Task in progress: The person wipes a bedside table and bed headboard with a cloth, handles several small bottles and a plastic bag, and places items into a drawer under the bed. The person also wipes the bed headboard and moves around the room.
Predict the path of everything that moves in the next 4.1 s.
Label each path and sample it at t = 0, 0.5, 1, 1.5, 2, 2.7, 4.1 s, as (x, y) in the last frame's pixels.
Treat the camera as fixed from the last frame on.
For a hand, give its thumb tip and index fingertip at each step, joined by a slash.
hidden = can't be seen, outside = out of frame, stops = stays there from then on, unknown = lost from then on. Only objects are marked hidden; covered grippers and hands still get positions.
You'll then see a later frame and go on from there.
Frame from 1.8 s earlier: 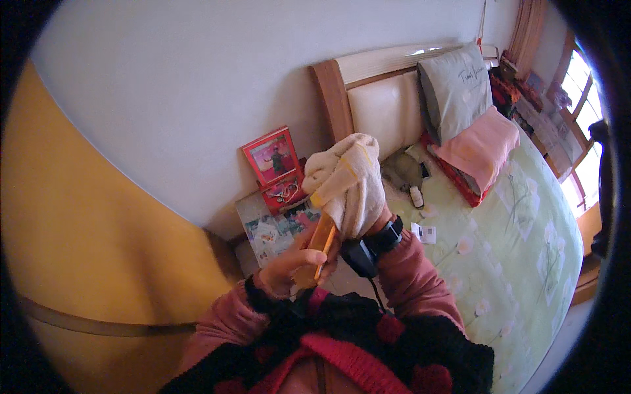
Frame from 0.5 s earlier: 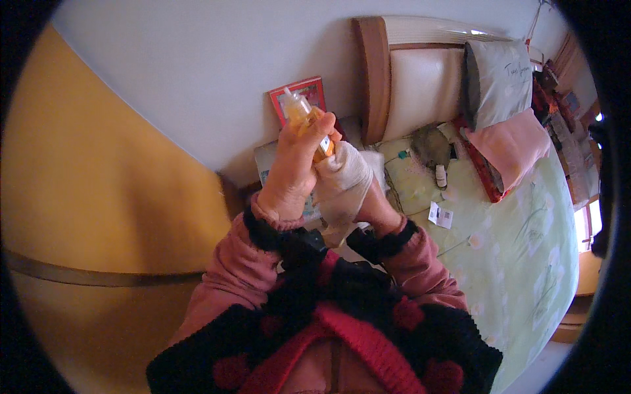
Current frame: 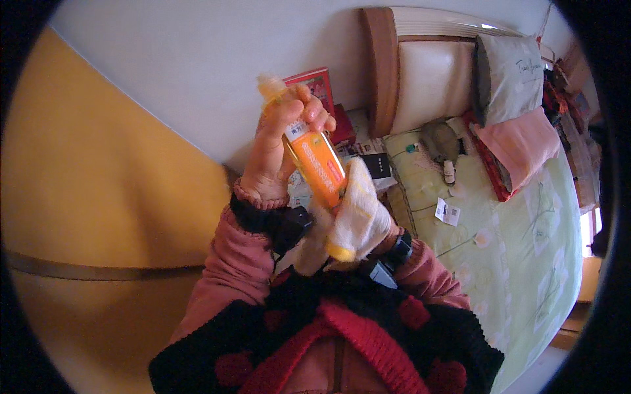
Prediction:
white cloth with yellow trim: (353, 217) (386, 188) (380, 210) (392, 191) (369, 172) (407, 189) (427, 187)
orange spray bottle: (309, 148) (341, 133) (386, 140) (374, 147) (340, 102) (342, 98) (347, 98)
left hand: (295, 104)/(305, 98) (315, 125)/(332, 115) (371, 143)/(392, 137) (366, 146)/(359, 130) (333, 100)/(332, 92) (338, 102)/(329, 91) (344, 102)/(342, 92)
right hand: (327, 193)/(324, 175) (353, 189)/(364, 179) (362, 197)/(362, 173) (383, 181)/(383, 169) (357, 156)/(353, 156) (393, 187)/(398, 186) (419, 190)/(421, 183)

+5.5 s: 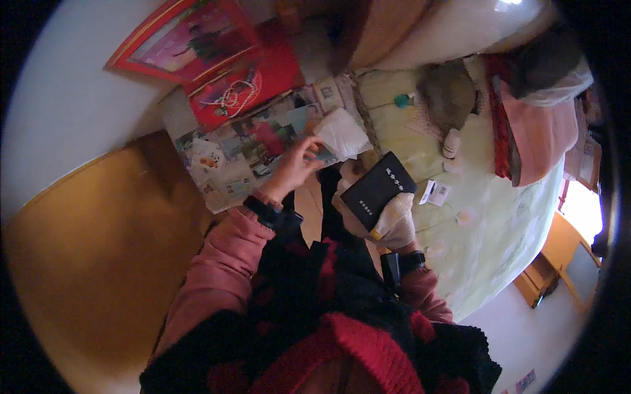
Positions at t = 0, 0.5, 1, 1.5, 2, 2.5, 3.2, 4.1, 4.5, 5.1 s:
white cloth with yellow trim: (386, 219) (366, 196) (386, 225) (368, 219) (351, 202) (342, 181) (234, 256) (148, 273) (172, 262) (180, 248)
black booklet: (379, 190) (349, 154) (333, 131) (342, 129) stops
folded white tissue: (342, 134) (359, 148) stops
white pill bottle: (452, 144) (452, 144) (452, 144) (452, 144) (450, 141) (325, 220) (177, 294) (174, 286) (179, 293) (177, 261)
left hand: (320, 163)/(321, 142) (327, 164)/(322, 146) (309, 136)/(298, 119) (357, 235)/(365, 211) (344, 208)/(343, 192) (334, 245)/(332, 196) (180, 321)/(192, 256) (205, 313)/(170, 267) (162, 311)/(197, 271) (196, 281)/(177, 222)
right hand: (355, 212)/(356, 195) (346, 187)/(349, 182) (367, 234)/(366, 227) (381, 227)/(378, 209) (441, 143)/(455, 138) (323, 224)/(329, 196) (212, 256)/(199, 235) (159, 305)/(138, 227) (174, 285)/(157, 215) (181, 253)/(163, 204)

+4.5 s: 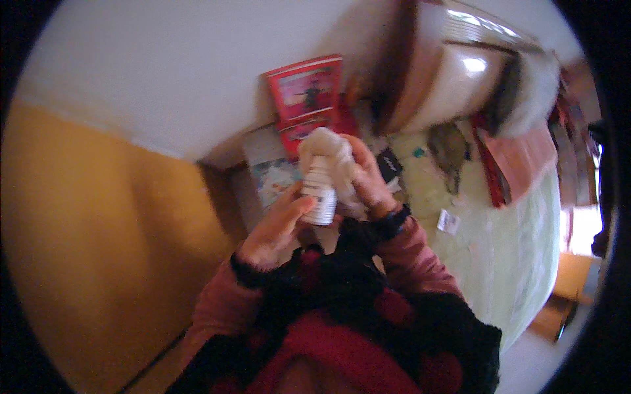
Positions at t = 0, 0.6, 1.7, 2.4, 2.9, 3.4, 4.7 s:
white cloth with yellow trim: (333, 160) (327, 166) (338, 195) (370, 193) (372, 220) (369, 213) (381, 218)
white pill bottle: (318, 193) (311, 185) (329, 166) (264, 132) (270, 125) stops
left hand: (306, 198)/(326, 191) (323, 198)/(312, 166) (321, 177)/(318, 152) (267, 142)/(252, 125) (275, 129)/(263, 118) (269, 138)/(260, 128) (375, 223)/(371, 211)
right hand: (338, 165)/(330, 137) (341, 156)/(320, 143) (331, 188)/(329, 163) (381, 172)/(368, 182) (359, 226)/(362, 213) (384, 201)/(368, 197) (438, 208)/(435, 207)

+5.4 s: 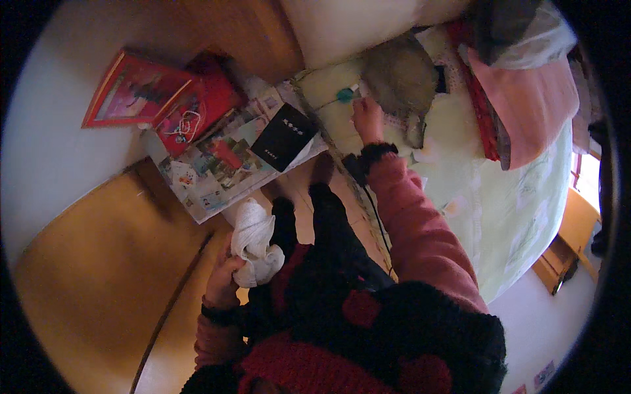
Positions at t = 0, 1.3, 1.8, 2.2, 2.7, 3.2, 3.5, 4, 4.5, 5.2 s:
white cloth with yellow trim: (255, 243) (127, 243) (110, 271) (132, 272) (117, 239) (138, 245) (145, 241) (169, 249) (173, 244) (177, 234)
small green bottle with white cap: (347, 94) hidden (124, 294) (115, 284) (118, 271) (121, 258) (151, 180) (168, 152) (191, 108) (194, 90)
left hand: (241, 261)/(245, 229) (118, 253)/(124, 226) (107, 283)/(109, 251) (108, 260)/(118, 238) (124, 262)/(126, 233) (122, 242)/(131, 219) (139, 248)/(145, 229) (163, 254)/(171, 241) (166, 250)/(175, 238) (171, 241)/(177, 227)
right hand: (355, 104)/(358, 103) (140, 249)/(135, 237) (141, 272)/(120, 269) (136, 275)/(123, 265) (140, 251)/(128, 246) (139, 250)/(133, 241) (166, 180)/(165, 166) (178, 147)/(179, 137) (201, 99)/(207, 91) (229, 58)/(230, 47)

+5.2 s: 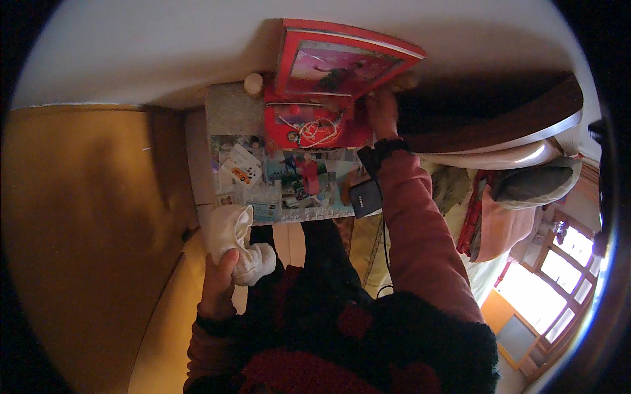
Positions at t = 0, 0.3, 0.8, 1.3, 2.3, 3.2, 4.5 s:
white cloth with yellow trim: (239, 244) (241, 242) (254, 229) (366, 258) (377, 271) (266, 190) (279, 218)
black booklet: (366, 197) (366, 197) (366, 197) (366, 197) (373, 219) (210, 234) (216, 143)
small green bottle with white cap: (354, 109) (360, 104) (369, 95) stops
left hand: (232, 251)/(232, 233) (231, 252)/(232, 237) (242, 246)/(249, 230) (342, 230)/(343, 216) (354, 236)/(353, 216) (214, 256)/(206, 231) (205, 159)/(202, 141)
right hand: (368, 97)/(373, 88) (363, 102)/(368, 90) (308, 237)/(307, 222) (373, 271)/(365, 251) (393, 273)/(382, 258) (262, 210)/(262, 191) (294, 233)/(283, 220)

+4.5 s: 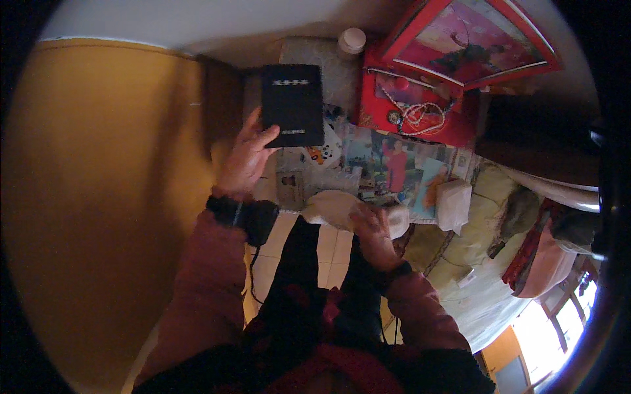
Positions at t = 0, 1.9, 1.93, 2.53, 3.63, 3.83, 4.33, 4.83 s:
white cloth with yellow trim: (347, 212) (449, 205) (449, 205) (430, 223) (395, 237) (391, 236) (397, 241) (411, 206)
black booklet: (293, 105) (337, 103) stops
folded white tissue: (454, 205) (455, 168) (456, 167) (462, 172) stops
white paper tag with QR code: (466, 277) (466, 277) (466, 277) (466, 277) (456, 275) (455, 273) (458, 270) (448, 248)
left hand: (274, 125)/(271, 102) (435, 190)/(430, 166) (435, 192)/(430, 168) (436, 258)/(441, 217) (393, 253)/(397, 222) (390, 251)/(394, 221) (398, 256)/(400, 223) (416, 223)/(416, 184)
right hand: (360, 233)/(351, 215) (469, 178)/(461, 170) (469, 178)/(461, 169) (451, 231)/(432, 215) (457, 266)/(456, 267) (455, 270)/(460, 277) (457, 268)/(456, 270) (452, 246)/(451, 241)

